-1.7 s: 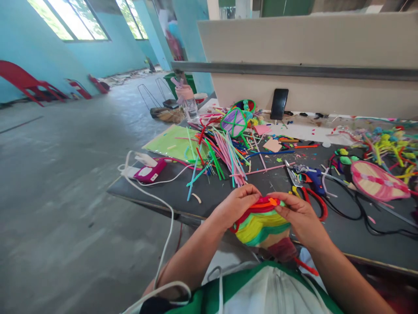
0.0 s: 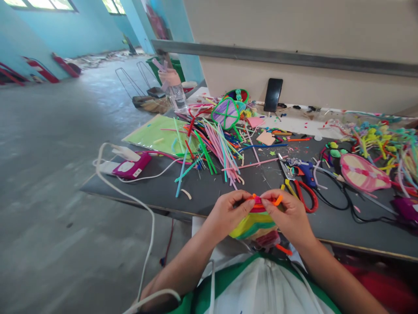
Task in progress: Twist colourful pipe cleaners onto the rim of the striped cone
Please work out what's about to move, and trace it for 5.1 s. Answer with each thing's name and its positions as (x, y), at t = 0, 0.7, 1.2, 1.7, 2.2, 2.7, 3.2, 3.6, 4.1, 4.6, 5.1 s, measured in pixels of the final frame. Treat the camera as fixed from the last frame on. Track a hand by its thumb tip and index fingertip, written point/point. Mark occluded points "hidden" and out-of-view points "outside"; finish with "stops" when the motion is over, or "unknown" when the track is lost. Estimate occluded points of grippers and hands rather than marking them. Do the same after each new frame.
orange pipe cleaner: (270, 203) (268, 207) (263, 206) (270, 199) (271, 197) (271, 197) (266, 198) (266, 199) (265, 199) (265, 196) (266, 195)
right hand: (264, 201)/(261, 202) (262, 204)/(260, 206) (262, 209)/(257, 194) (263, 201)/(260, 202) (262, 200)/(261, 205) (261, 199)/(261, 205) (266, 200)/(259, 192) (271, 199)/(271, 199) (269, 195)/(268, 197) (271, 189)/(270, 189) (272, 190)/(270, 190)

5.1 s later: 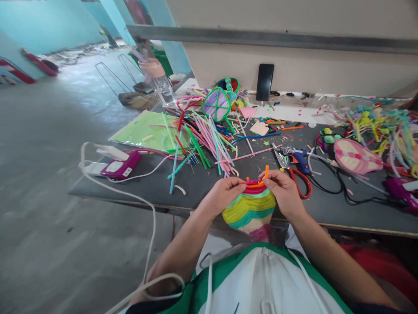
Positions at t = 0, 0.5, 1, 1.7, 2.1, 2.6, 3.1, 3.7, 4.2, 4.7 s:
orange pipe cleaner: (259, 184) (260, 183) (257, 184) (257, 187) (260, 183) (250, 182) (254, 185) (257, 189) stops
left hand: (248, 186)/(248, 190) (250, 186)/(247, 193) (251, 183)/(248, 190) (250, 185)/(250, 186) (249, 185)/(252, 187) (250, 188)/(254, 185) (249, 190)/(248, 195) (246, 194)/(249, 196) (247, 195)/(246, 197) (249, 197)/(250, 196)
right hand: (265, 179)/(263, 179) (264, 179)/(262, 179) (263, 185)/(260, 186) (263, 189)/(258, 186) (264, 181)/(262, 184) (253, 184)/(252, 188) (248, 179)/(242, 174) (255, 181)/(250, 182) (256, 183)/(256, 180) (254, 186)/(254, 183)

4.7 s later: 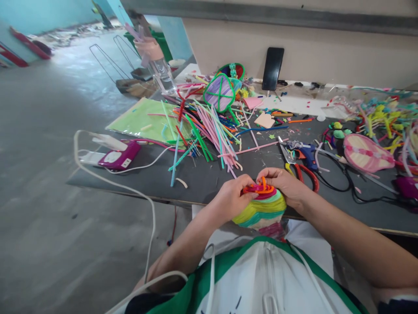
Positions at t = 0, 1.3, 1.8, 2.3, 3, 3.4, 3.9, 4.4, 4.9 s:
striped pipe-cleaner cone: (263, 208) (263, 211) (261, 209) (265, 213) (255, 218) (258, 217) (259, 215) (258, 213) (262, 213)
orange pipe cleaner: (264, 187) (260, 187) (254, 185) (263, 193) (266, 198) (267, 196) (272, 192) stops
left hand: (254, 194)/(255, 193) (252, 194)/(254, 194) (236, 184)/(238, 188) (257, 200)/(257, 199) (252, 193)/(258, 181) (253, 195)/(259, 185) (255, 193)/(257, 198) (254, 185)/(260, 176) (260, 193)/(256, 202)
right hand: (261, 182)/(260, 179) (265, 189)/(256, 182) (269, 185)/(262, 181) (264, 191)/(258, 187) (274, 203)/(265, 203) (276, 198)/(271, 200) (279, 190)/(280, 194) (277, 190)/(278, 190) (278, 189)/(278, 190)

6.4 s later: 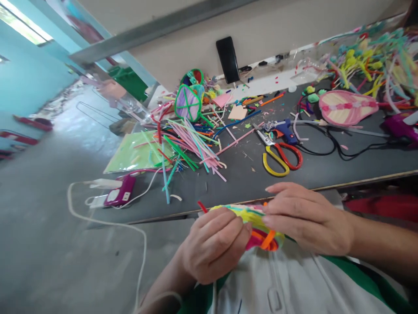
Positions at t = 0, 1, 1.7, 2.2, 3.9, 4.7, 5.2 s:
striped pipe-cleaner cone: (253, 222) (261, 211) (249, 209) (243, 209) (241, 155) (243, 158) (247, 154)
orange pipe cleaner: (268, 240) (257, 200) (248, 180) (244, 180) (244, 122) (247, 126) (253, 121)
left hand: (242, 237)/(253, 233) (247, 200)/(251, 205) (241, 186)/(239, 197) unknown
right hand: (275, 229)/(261, 236) (259, 196)/(254, 196) (251, 187)/(251, 178) (254, 179)/(260, 185) (255, 116)/(247, 117) (253, 119)/(249, 122) (259, 115)/(254, 117)

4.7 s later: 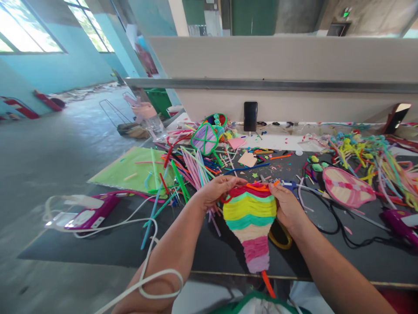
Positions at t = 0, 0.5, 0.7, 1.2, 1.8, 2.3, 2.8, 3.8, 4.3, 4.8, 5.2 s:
striped pipe-cleaner cone: (250, 222) (255, 217) (254, 218) (247, 225) (247, 230) (246, 231) (249, 231) (248, 230) (249, 229) stops
orange pipe cleaner: (261, 188) (267, 185) (267, 186) (259, 191) (257, 194) (258, 194) (257, 195) (260, 194) stops
bunch of pastel pipe cleaners: (197, 171) (197, 171) (197, 171) (197, 171) (197, 171) (197, 171) (197, 171) (197, 171) (197, 171) (197, 171) (196, 181)
left hand: (238, 181)/(245, 184) (242, 195)/(244, 188) (239, 196)/(242, 189) (248, 190)/(247, 190) (249, 193)/(250, 193) (244, 187)/(247, 188) (227, 172)/(230, 171) (197, 168)/(199, 166) (185, 175)/(189, 173) unknown
right hand: (269, 185)/(263, 184) (275, 182)/(269, 180) (274, 184)/(268, 181) (263, 188)/(257, 183) (263, 190)/(260, 180) (256, 199)/(253, 190) (257, 199)/(254, 191) stops

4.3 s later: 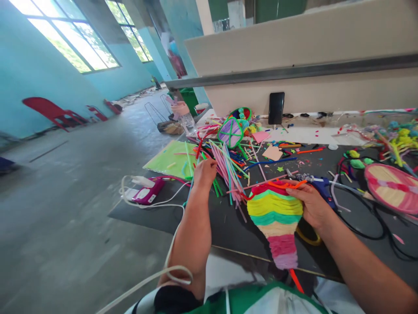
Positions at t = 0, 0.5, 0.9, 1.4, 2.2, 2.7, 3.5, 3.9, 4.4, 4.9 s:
striped pipe-cleaner cone: (276, 218) (277, 216) (277, 216) (277, 217) (276, 218) (280, 221) (281, 222) (279, 222) (279, 224) (284, 231)
orange pipe cleaner: (289, 186) (290, 185) (290, 185) (289, 186) (288, 186) (291, 188) (292, 191) (291, 193) stops
long orange pipe cleaner: hidden hidden hidden hidden (216, 153) (201, 128) (232, 190) (242, 190) (242, 190) (222, 200)
bunch of pastel pipe cleaners: (227, 170) (227, 170) (225, 170) (220, 178) (227, 167) stops
right hand: (286, 190)/(283, 181) (287, 189)/(284, 179) (286, 190)/(284, 181) (286, 189)/(284, 182) (286, 190)/(283, 183) (290, 193)/(284, 183) (288, 193)/(285, 187) (284, 196)/(283, 188) (282, 197)/(279, 189) (286, 199)/(281, 191)

